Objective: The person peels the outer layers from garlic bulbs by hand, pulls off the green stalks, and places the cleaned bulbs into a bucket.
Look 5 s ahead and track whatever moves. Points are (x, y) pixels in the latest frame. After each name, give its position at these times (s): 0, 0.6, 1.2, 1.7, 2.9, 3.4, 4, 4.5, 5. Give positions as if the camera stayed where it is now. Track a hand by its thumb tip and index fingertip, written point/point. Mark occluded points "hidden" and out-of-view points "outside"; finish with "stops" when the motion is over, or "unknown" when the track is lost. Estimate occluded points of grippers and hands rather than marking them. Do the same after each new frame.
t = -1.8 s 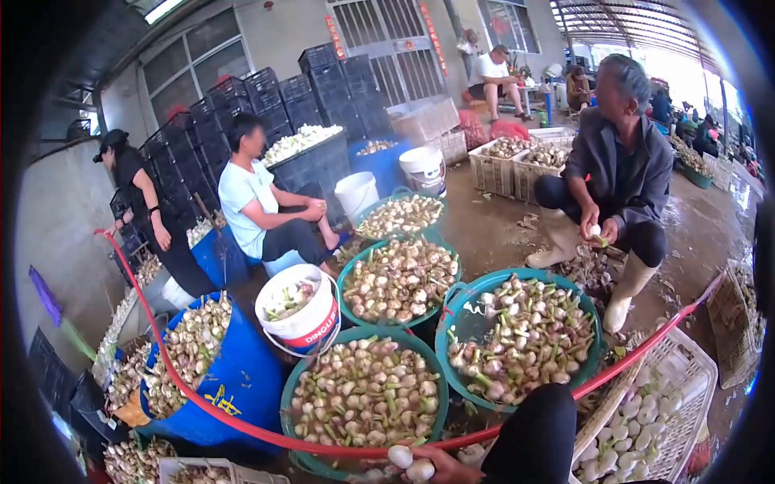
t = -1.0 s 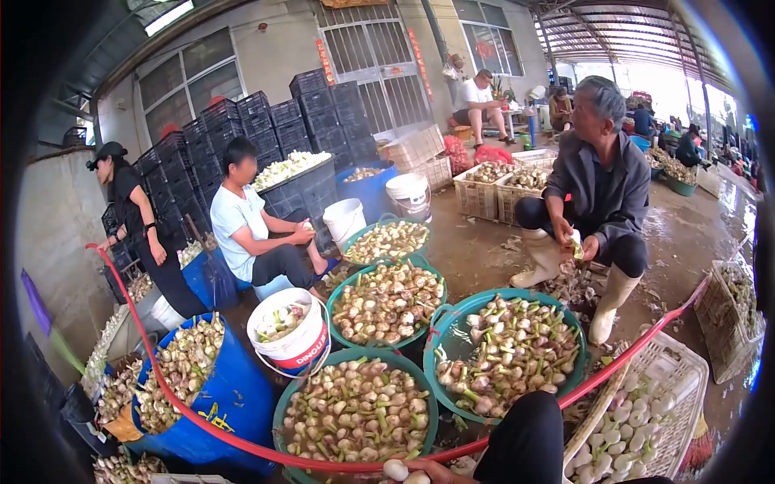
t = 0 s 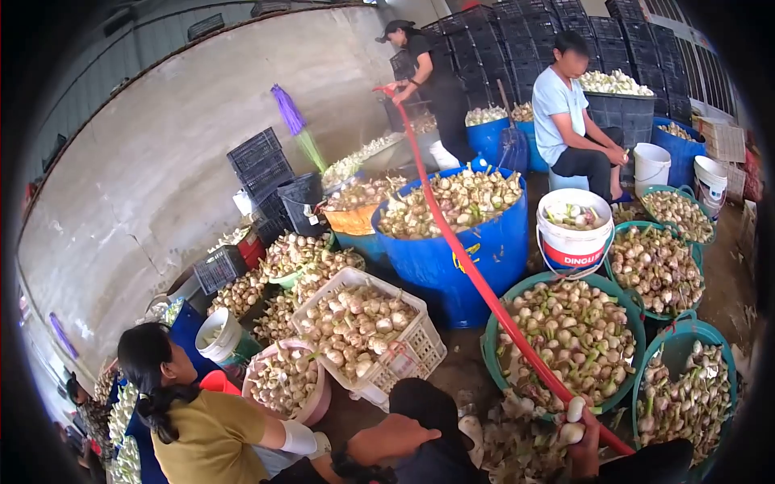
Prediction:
pair of peeled white garlic bulbs: (573, 421) (599, 414) (601, 267) hidden hidden hidden hidden hidden hidden
garlic bulb with green stalk: hidden hidden hidden hidden (549, 402) (564, 407) (553, 418) (555, 419) (543, 444)
left hand: (417, 444)/(435, 434) (490, 390)/(498, 384) (508, 366)/(513, 361) (525, 348)/(524, 342) (544, 398)/(542, 398) (549, 409)/(550, 413) (544, 409)/(534, 416) (551, 412)/(549, 412) (543, 413)/(540, 408)
right hand: (588, 407)/(584, 396) (617, 400)/(609, 389) (619, 254)/(605, 250) (593, 327)/(587, 323) (553, 406)/(553, 401) (556, 417)/(580, 397) (570, 413)/(560, 411) (577, 410)/(551, 411) (557, 428)/(535, 438)

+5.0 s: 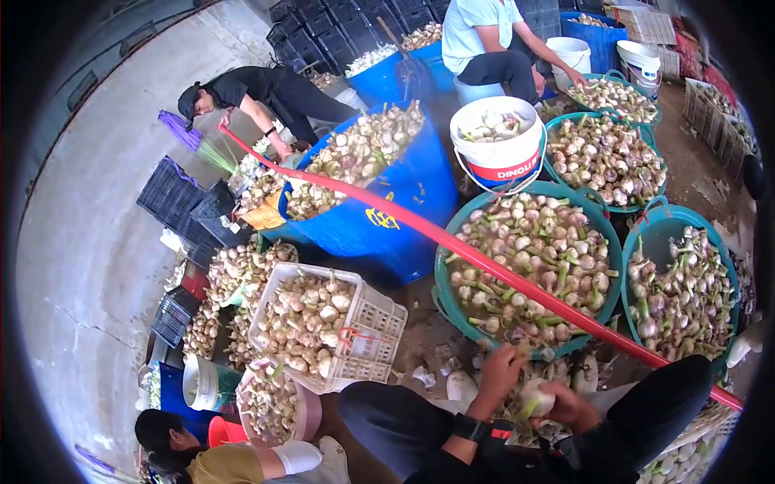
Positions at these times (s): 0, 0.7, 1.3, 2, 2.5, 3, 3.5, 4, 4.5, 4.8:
garlic bulb with green stalk: (538, 398) (556, 363) (547, 375) (546, 386) (534, 398) (543, 375) (540, 375) (540, 373) (538, 377) (533, 385)
left hand: (525, 361)/(522, 357) (539, 365)/(546, 350) (534, 354)/(533, 352) (531, 382)/(533, 380) (514, 363)/(513, 353) (535, 387)/(530, 368) (526, 381)/(523, 371) (523, 375)/(523, 367) (527, 381)/(529, 371) (505, 362)/(504, 358)
right hand: (548, 377)/(526, 393) (561, 359)/(548, 357) (547, 382)/(537, 381) (544, 393)/(539, 383) (533, 405)/(530, 392) (554, 364)/(539, 368) (540, 385)/(538, 369) (541, 386)/(538, 368) (539, 393)/(535, 372) (532, 401)/(534, 368)

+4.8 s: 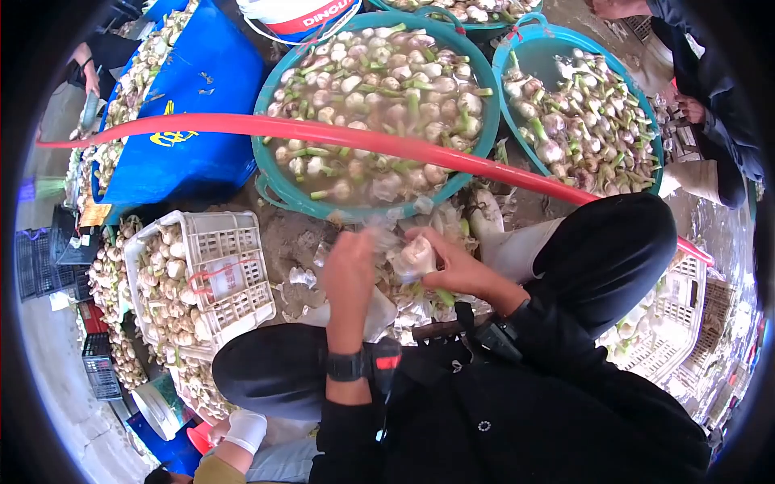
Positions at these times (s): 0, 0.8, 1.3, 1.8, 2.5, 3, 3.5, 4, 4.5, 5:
garlic bulb with green stalk: (417, 258) (427, 250) (424, 249) (438, 235) (437, 252) (701, 273) hidden hidden hidden hidden
garlic bulb with green stalk: hidden hidden hidden hidden hidden hidden (334, 176) (431, 183) (439, 186) (443, 211)
left hand: (365, 241)/(361, 235) (408, 260)/(411, 246) (421, 258)/(409, 240) (387, 241)/(382, 238) (354, 228)/(348, 217) (324, 169)/(322, 161) (332, 176)/(324, 163) (411, 197)/(413, 203) (413, 189)/(416, 199) (423, 197)/(425, 205)
right hand: (424, 280)/(409, 235) (432, 274)/(420, 240) (433, 234)/(416, 227) (451, 210)/(425, 226) (440, 222)/(415, 239) (707, 274)/(711, 259) (660, 203)/(652, 190) (430, 199)/(442, 167) (440, 208)/(447, 170) (456, 190)/(420, 200)

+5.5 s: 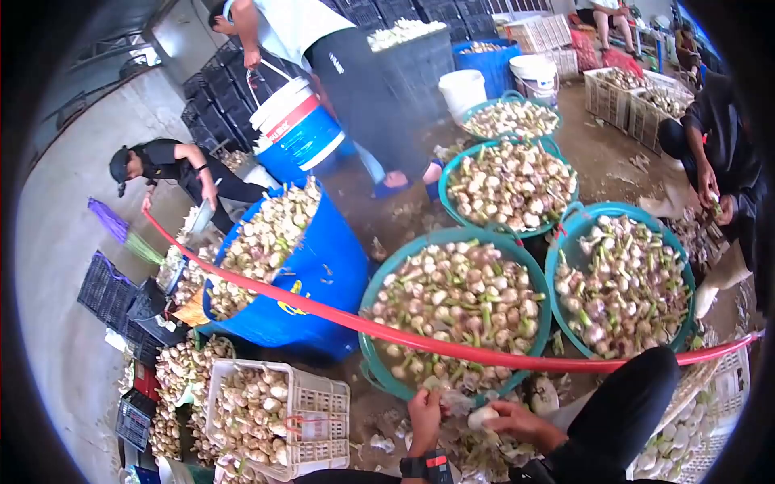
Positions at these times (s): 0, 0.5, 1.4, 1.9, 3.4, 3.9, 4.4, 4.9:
garlic bulb with green stalk: (482, 419) (492, 407) (490, 405) (486, 400) (488, 398) (490, 394) (486, 399) (491, 403)
left hand: (439, 389)/(444, 395) (485, 406)/(481, 401) (489, 415)/(489, 391) (481, 407)/(476, 395) (474, 404)/(478, 400) (473, 400)/(478, 399) (464, 397)/(461, 404) (463, 400)/(467, 401)
right hand: (483, 423)/(478, 417) (496, 399)/(490, 400) (498, 399)/(485, 396) (493, 408)/(490, 389) (489, 412)/(491, 385) (489, 409)/(494, 383) (490, 413)/(487, 387) (508, 389)/(490, 390)

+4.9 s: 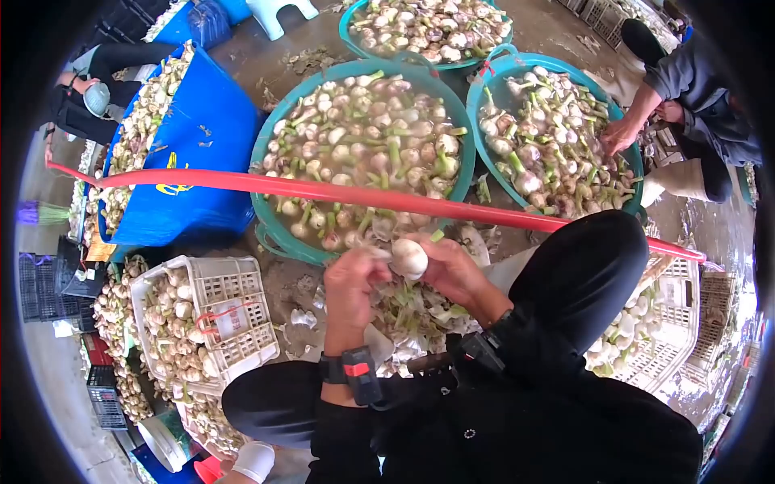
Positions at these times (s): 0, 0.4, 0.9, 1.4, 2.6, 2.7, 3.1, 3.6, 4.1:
garlic bulb with green stalk: (408, 258) (407, 244) (415, 240) (404, 258) (400, 260) (400, 267) (411, 264) (428, 280) (424, 287)
left hand: (370, 255)/(376, 256) (394, 260)/(389, 263) (395, 256)/(400, 257) (371, 251)/(367, 257) (382, 258)/(378, 264) (351, 252)/(349, 256) (412, 274)/(399, 277) (353, 279)/(350, 276) (378, 236)/(372, 224)
right hand: (429, 238)/(405, 239) (412, 254)/(408, 236) (419, 249)/(418, 232) (414, 259)/(409, 245) (410, 260)/(402, 247) (411, 262)/(399, 253) (422, 246)/(402, 241) (423, 267)/(402, 238) (408, 270)/(399, 260)

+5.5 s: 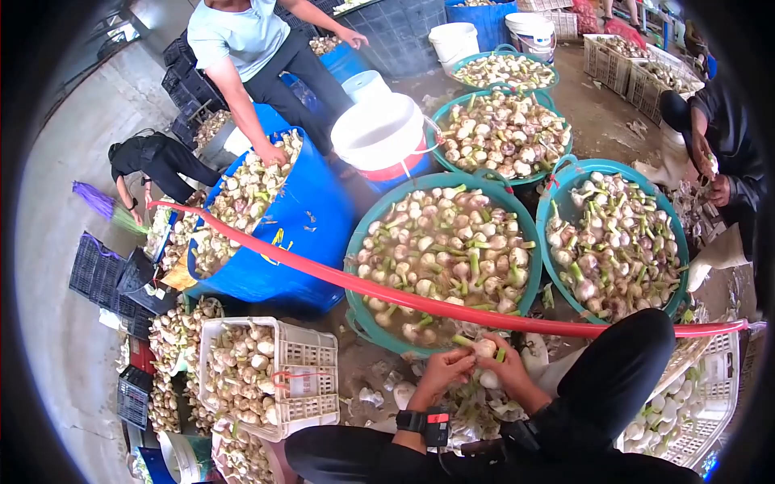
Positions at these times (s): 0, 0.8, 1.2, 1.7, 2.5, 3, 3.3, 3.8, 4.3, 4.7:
garlic bulb with green stalk: (490, 376) (484, 384) (486, 382) (492, 384) (491, 388) (488, 399) (489, 395) hidden hidden hidden
garlic bulb with green stalk: (483, 348) (472, 355) (474, 356) (472, 366) (475, 365) (466, 381) (471, 375) (472, 375) (473, 380) (468, 381)
left hand: (474, 356)/(478, 356) (465, 350)/(467, 355) (459, 347)/(464, 349) (444, 351)/(451, 354) (461, 360)/(462, 359) (429, 346)/(428, 344) (409, 363)/(404, 355) (457, 377)/(461, 371) (460, 381)/(463, 376) (463, 377)/(460, 369)
right hand: (481, 362)/(483, 339) (473, 360)/(471, 346) (491, 342)/(466, 353) (475, 369)/(468, 356) (482, 359)/(471, 358) (470, 373)/(462, 381) (465, 382)/(465, 370) (469, 392)/(478, 348) (473, 399)/(475, 352) (471, 397)/(472, 345)

